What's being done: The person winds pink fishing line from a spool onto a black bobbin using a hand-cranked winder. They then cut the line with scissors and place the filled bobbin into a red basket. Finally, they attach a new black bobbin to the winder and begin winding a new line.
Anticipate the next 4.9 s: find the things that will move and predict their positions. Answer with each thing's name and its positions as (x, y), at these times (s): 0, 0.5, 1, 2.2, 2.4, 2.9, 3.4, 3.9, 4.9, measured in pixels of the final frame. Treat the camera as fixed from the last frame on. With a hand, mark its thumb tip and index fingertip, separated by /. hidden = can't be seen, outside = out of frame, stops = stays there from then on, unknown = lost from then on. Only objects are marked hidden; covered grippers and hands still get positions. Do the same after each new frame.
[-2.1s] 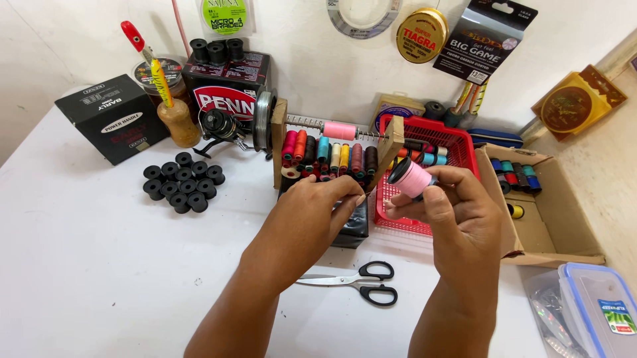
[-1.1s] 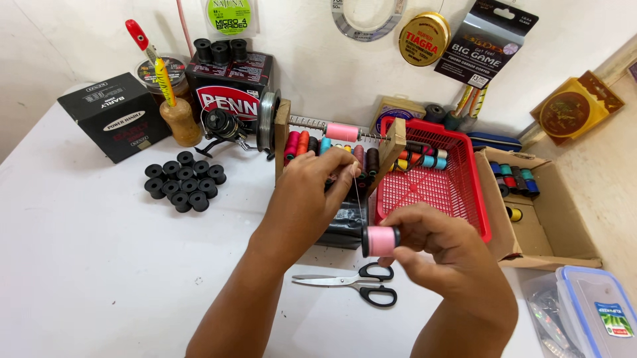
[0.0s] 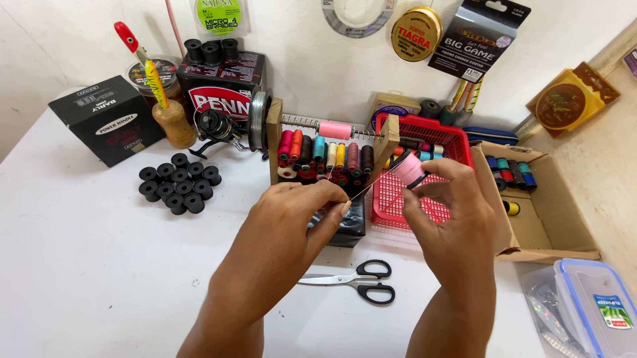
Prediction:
black bobbin wound with pink line: (409, 170) (420, 171) (404, 183) (371, 189) (380, 184) (398, 176) (395, 186) (388, 202) (390, 176)
left hand: (346, 208)/(345, 212) (346, 200)/(343, 205) (349, 196)/(350, 201) (321, 207)/(323, 209) (325, 212)/(326, 213) (334, 209)/(334, 210) (343, 197)/(341, 203) (348, 191)/(346, 195) (339, 197)/(338, 198)
right hand: (407, 194)/(425, 169) (430, 190)/(438, 168) (424, 197)/(412, 178) (376, 214)/(379, 190) (385, 207)/(393, 180) (401, 199)/(415, 170) (411, 201)/(407, 179) (407, 213)/(393, 192) (396, 200)/(402, 175)

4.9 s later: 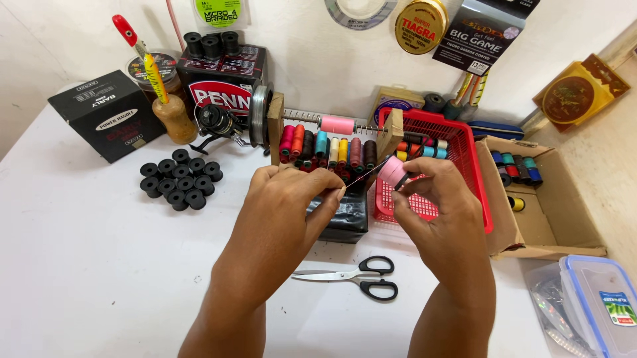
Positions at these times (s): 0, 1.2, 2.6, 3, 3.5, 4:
black bobbin wound with pink line: (393, 172) (400, 166) (363, 200) (376, 187) (379, 183) (386, 176)
left hand: (342, 193)/(340, 195) (351, 191)/(349, 193) (331, 174)/(330, 176) (337, 196)/(335, 205) (338, 198)/(338, 205) (344, 195)/(342, 203)
right hand: (399, 197)/(406, 171) (404, 188)/(420, 161) (371, 224)/(367, 199) (385, 210)/(385, 186) (389, 205)/(387, 184) (388, 200)/(401, 175)

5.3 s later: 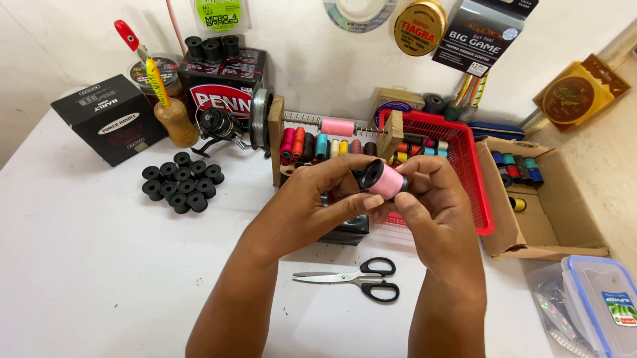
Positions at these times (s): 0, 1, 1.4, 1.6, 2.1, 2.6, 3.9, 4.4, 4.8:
left hand: (376, 202)/(382, 167) (374, 198)/(378, 154) (372, 198)/(371, 169) (371, 198)/(368, 169) (372, 204)/(378, 158) (368, 199)/(372, 165) (368, 194)/(372, 166) (370, 190)/(372, 182) (370, 195)/(374, 177)
right hand: (398, 195)/(400, 174) (392, 184)/(390, 169) (382, 200)/(395, 160) (376, 202)/(381, 171) (392, 194)/(382, 171) (378, 202)/(378, 173) (385, 194)/(386, 158) (382, 194)/(384, 167) (378, 197)/(380, 165)

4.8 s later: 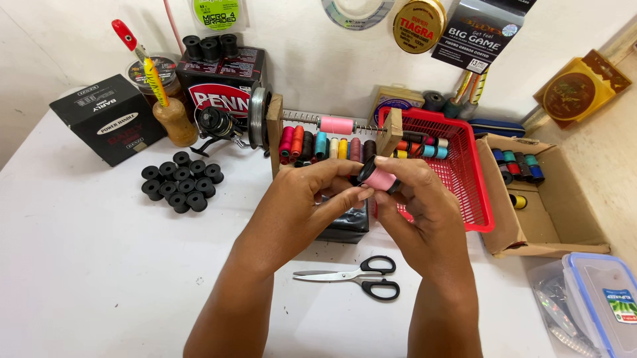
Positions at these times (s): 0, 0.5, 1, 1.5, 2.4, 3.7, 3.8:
black bobbin wound with pink line: (378, 178) (380, 175) (380, 172) (383, 171) (399, 165) (368, 224) (363, 229)
left hand: (368, 193)/(373, 176) (364, 190)/(363, 184) (358, 187)/(360, 195) (360, 193)/(364, 196) (358, 199)/(364, 201) (355, 183)/(362, 180) (352, 181)/(359, 176)
right hand: (377, 195)/(379, 164) (385, 190)/(381, 161) (381, 184)/(380, 158) (389, 184)/(385, 156) (397, 180)/(401, 148) (381, 235)/(371, 209) (372, 243)/(365, 215)

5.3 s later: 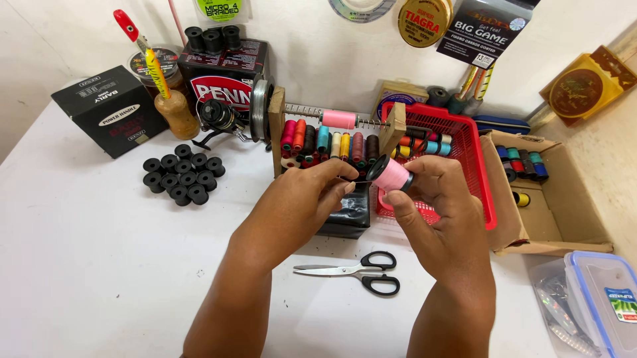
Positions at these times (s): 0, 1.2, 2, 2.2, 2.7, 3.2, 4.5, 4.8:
black bobbin wound with pink line: (390, 175) (387, 180) (390, 179) (391, 177) (395, 173) (391, 175) (378, 169) (383, 168)
left hand: (349, 187)/(354, 180) (337, 193)/(343, 190) (345, 193)/(345, 199) (345, 194)/(345, 199) (343, 193)/(344, 198) (347, 193)/(348, 196) (374, 185)/(369, 164) (376, 187)/(371, 173)
right hand: (392, 193)/(409, 170) (384, 204)/(403, 178) (392, 197)/(411, 173) (392, 196)/(413, 172) (391, 194)/(420, 170) (392, 193)/(413, 172) (389, 191)/(398, 158) (389, 188)/(394, 161)

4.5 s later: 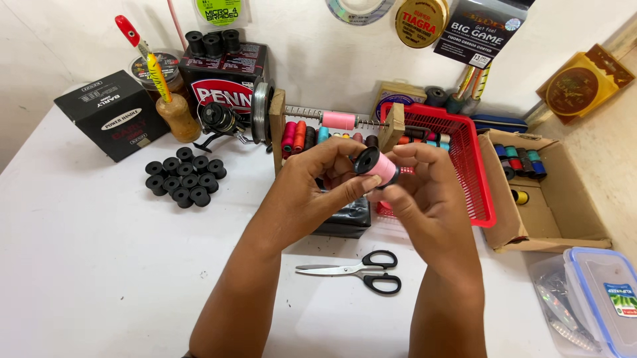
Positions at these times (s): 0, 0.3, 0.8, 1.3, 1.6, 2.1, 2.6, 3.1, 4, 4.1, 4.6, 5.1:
black bobbin wound with pink line: (378, 167) (383, 167) (385, 168) (416, 152) (412, 156) (385, 187) (375, 230) (376, 264) (350, 210) (344, 213) (340, 224) (336, 258)
left hand: (374, 183)/(369, 163) (376, 184)/(371, 172) (379, 184)/(377, 165) (386, 196)/(374, 197) (377, 203)/(368, 209) (344, 214)/(352, 226) (328, 212)/(331, 230) (321, 209)/(325, 238) (323, 225)/(341, 197) (321, 225)/(340, 195) (318, 218)/(342, 201) (327, 222)/(350, 219)
right hand: (389, 188)/(398, 156) (389, 186)/(394, 159) (390, 190)/(394, 156) (431, 166)/(428, 150) (428, 164)/(413, 160) (406, 195)/(380, 184) (393, 228)/(374, 208) (374, 274)/(367, 268) (356, 225)/(356, 201) (350, 228)/(349, 202) (349, 239)/(348, 213) (347, 267)/(340, 243)

